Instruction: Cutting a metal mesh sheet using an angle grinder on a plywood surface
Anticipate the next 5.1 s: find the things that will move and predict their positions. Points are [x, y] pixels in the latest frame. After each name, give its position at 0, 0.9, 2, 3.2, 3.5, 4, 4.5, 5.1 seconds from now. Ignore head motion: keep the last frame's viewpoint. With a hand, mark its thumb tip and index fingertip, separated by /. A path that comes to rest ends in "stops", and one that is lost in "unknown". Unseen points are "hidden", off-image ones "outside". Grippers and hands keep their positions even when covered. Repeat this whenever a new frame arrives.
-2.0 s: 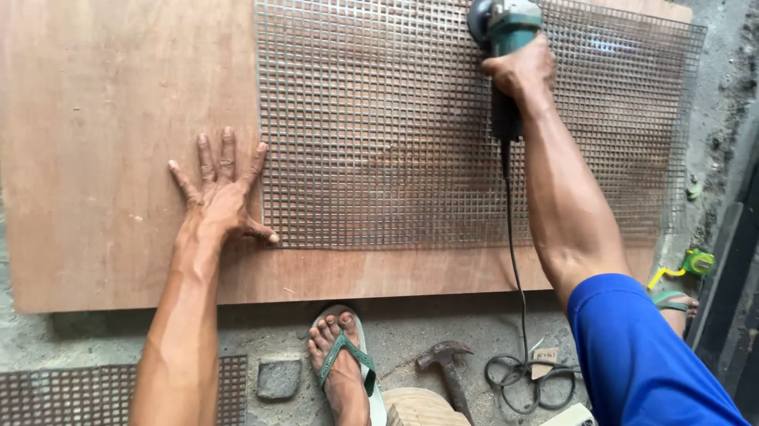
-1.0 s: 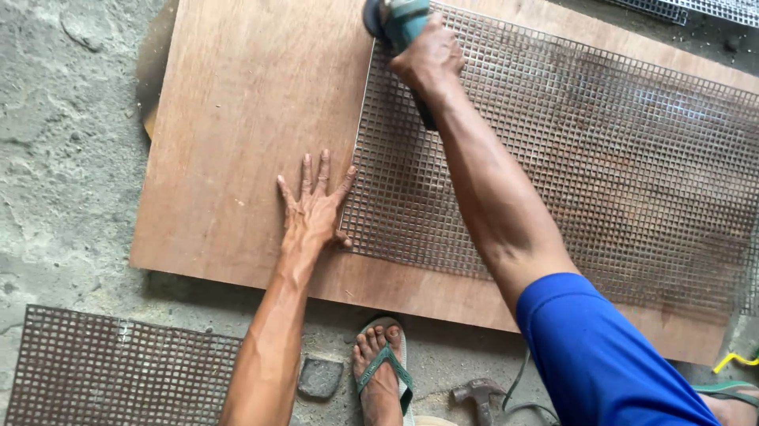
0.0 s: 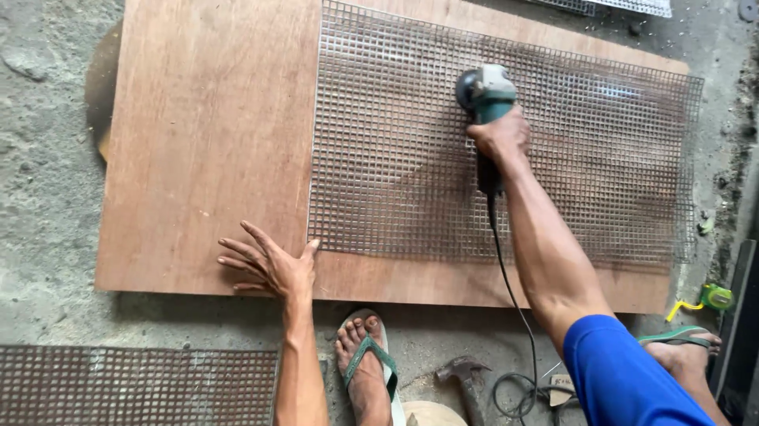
teal corded angle grinder: [492, 115] [453, 119] [534, 131] [576, 120] [615, 151] [482, 168] [357, 159] [533, 205]
left hand: [313, 244]/[243, 224] [306, 248]/[234, 232] [309, 249]/[234, 238] [306, 255]/[229, 247] [306, 256]/[232, 246] [303, 253]/[233, 238] [303, 247]/[233, 237] [302, 252]/[231, 244]
right hand: [471, 131]/[509, 113] [444, 135]/[473, 116] [519, 144]/[551, 134] [558, 134]/[593, 122] [592, 161]/[626, 154] [468, 183]/[501, 164] [357, 182]/[389, 144] [516, 216]/[546, 204]

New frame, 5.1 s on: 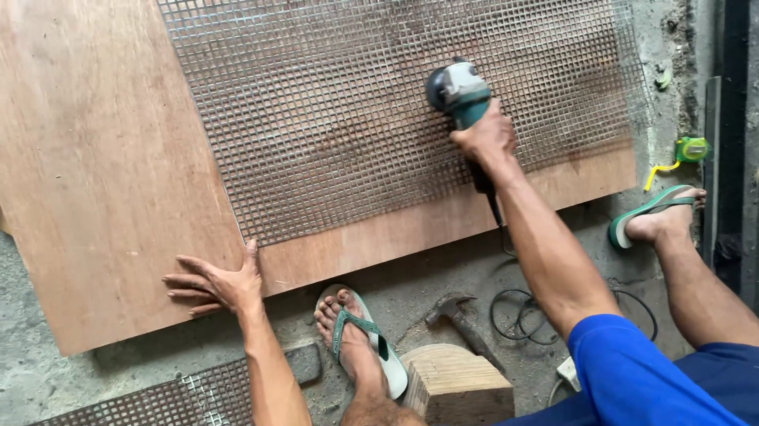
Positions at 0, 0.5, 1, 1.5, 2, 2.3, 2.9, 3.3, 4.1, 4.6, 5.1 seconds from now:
teal corded angle grinder: [472, 115] [436, 115] [336, 158] [399, 146] [375, 154] [321, 167] [494, 163] [386, 177] [518, 184] [465, 182] [395, 224]
left hand: [253, 242]/[177, 258] [248, 236]/[178, 252] [244, 240]/[168, 259] [244, 240]/[167, 260] [245, 238]/[171, 258] [245, 243]/[171, 264] [249, 242]/[176, 261] [250, 244]/[179, 263] [245, 248]/[172, 269] [244, 243]/[171, 258] [245, 253]/[181, 232]
right hand: [459, 132]/[486, 110] [426, 135]/[451, 109] [341, 177]/[354, 137] [391, 165]/[414, 135] [372, 174]/[391, 145] [332, 186]/[345, 153] [478, 181]/[503, 161] [386, 188]/[415, 171] [506, 198]/[531, 179] [454, 200]/[480, 176] [388, 238]/[415, 208]

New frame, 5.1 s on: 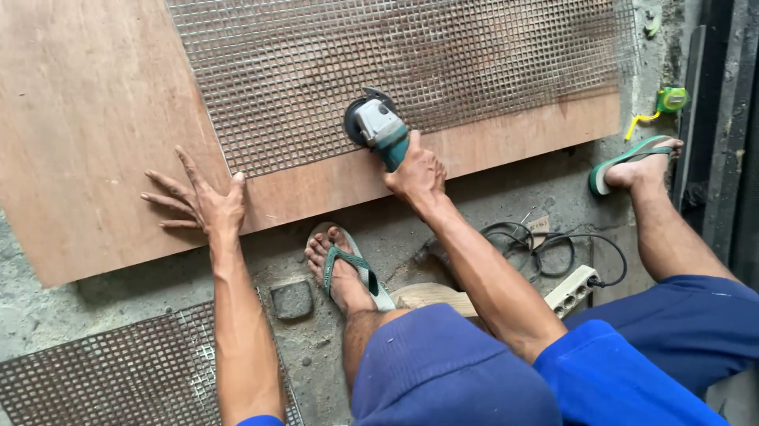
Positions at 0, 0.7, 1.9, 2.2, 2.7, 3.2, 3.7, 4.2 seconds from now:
teal corded angle grinder: [394, 151] [463, 143] [498, 139] [473, 136] [463, 131] [534, 65] [488, 83] [358, 118]
left hand: [242, 177]/[174, 148] [249, 179]/[177, 158] [254, 176]/[179, 158] [255, 176]/[181, 156] [256, 177]/[185, 157] [255, 183]/[187, 163] [251, 182]/[184, 159] [231, 182]/[167, 165]
right hand: [387, 166]/[414, 136] [453, 157]/[476, 138] [480, 151]/[512, 126] [462, 155]/[487, 130] [456, 151]/[479, 128] [515, 79]/[550, 64] [472, 101]/[503, 79] [349, 140]/[369, 107]

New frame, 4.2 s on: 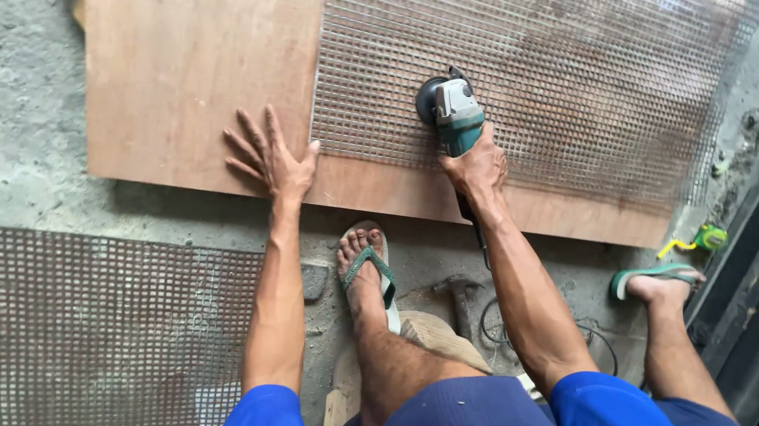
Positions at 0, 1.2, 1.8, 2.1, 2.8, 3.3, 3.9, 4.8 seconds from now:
teal corded angle grinder: [463, 137] [515, 133] [435, 72] [382, 37] [355, 136] [354, 127] [368, 7] [438, 159]
left hand: [315, 145]/[269, 104] [312, 147]/[246, 112] [314, 142]/[244, 116] [312, 139]/[235, 121] [255, 219]/[212, 214] [378, 215]/[361, 179] [353, 203]/[329, 175] [332, 206]/[315, 184]
right hand: [446, 155]/[476, 132] [491, 150]/[524, 131] [432, 97]/[453, 69] [388, 68]/[405, 30] [355, 157]/[370, 125] [358, 138]/[371, 119] [376, 31]/outside [436, 179]/[459, 152]

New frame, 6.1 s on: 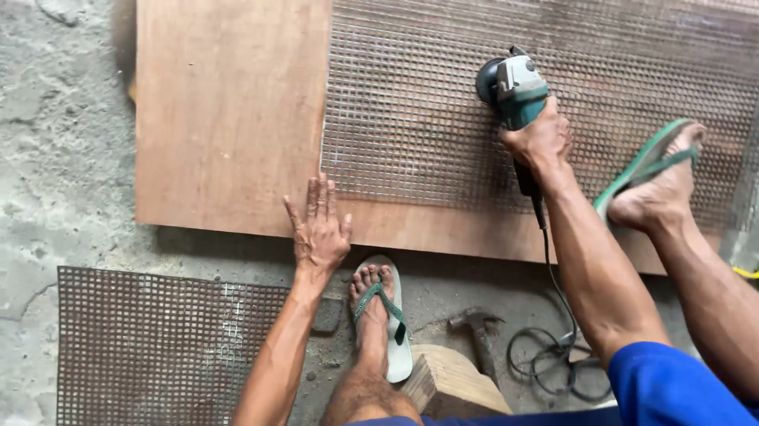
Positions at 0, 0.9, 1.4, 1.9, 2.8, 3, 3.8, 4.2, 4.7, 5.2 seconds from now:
teal corded angle grinder: [523, 112] [356, 58] [348, 36] outside [463, 166] [472, 190] [527, 253] [512, 227] [616, 229] [602, 216]
left hand: [349, 216]/[332, 181] [346, 205]/[308, 173] [350, 207]/[313, 173] [352, 208]/[314, 173] [339, 224]/[324, 189] [339, 224]/[322, 190] [336, 235]/[316, 198] [339, 233]/[319, 199] stops
right hand: [511, 131]/[546, 105] [365, 78]/[372, 54] [360, 60]/[368, 29] outside [453, 186]/[484, 167] [459, 207]/[488, 191] [512, 262]/[546, 249] [502, 242]/[532, 228] [593, 237]/[633, 230] [579, 230]/[618, 218]

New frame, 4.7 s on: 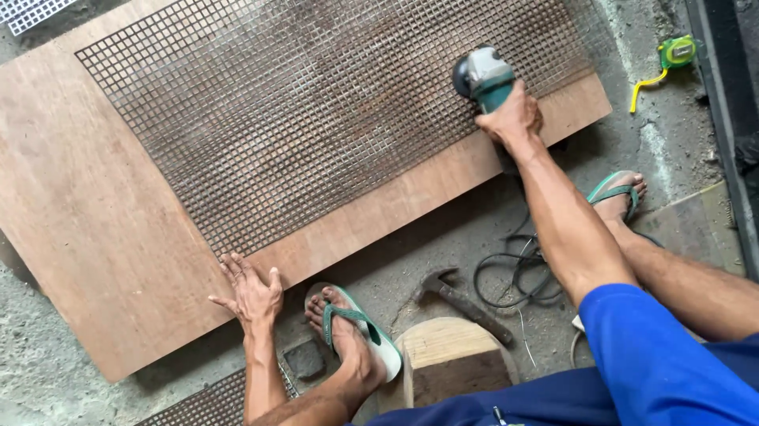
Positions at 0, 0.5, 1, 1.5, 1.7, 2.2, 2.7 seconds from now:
teal corded angle grinder: [496, 97] [473, 96] [344, 146] [482, 161] [507, 191] [493, 213] [463, 226]
left hand: [272, 269]/[233, 254] [271, 266]/[233, 251] [266, 265]/[236, 248] [196, 339]/[186, 329] outside [443, 303]/[437, 275] [454, 288]/[448, 263]
right hand: [482, 119]/[512, 86] [463, 122]/[488, 87] [351, 168]/[366, 128] [464, 182]/[490, 158] [488, 200]/[493, 199] [461, 222]/[469, 208] [438, 234]/[439, 231]

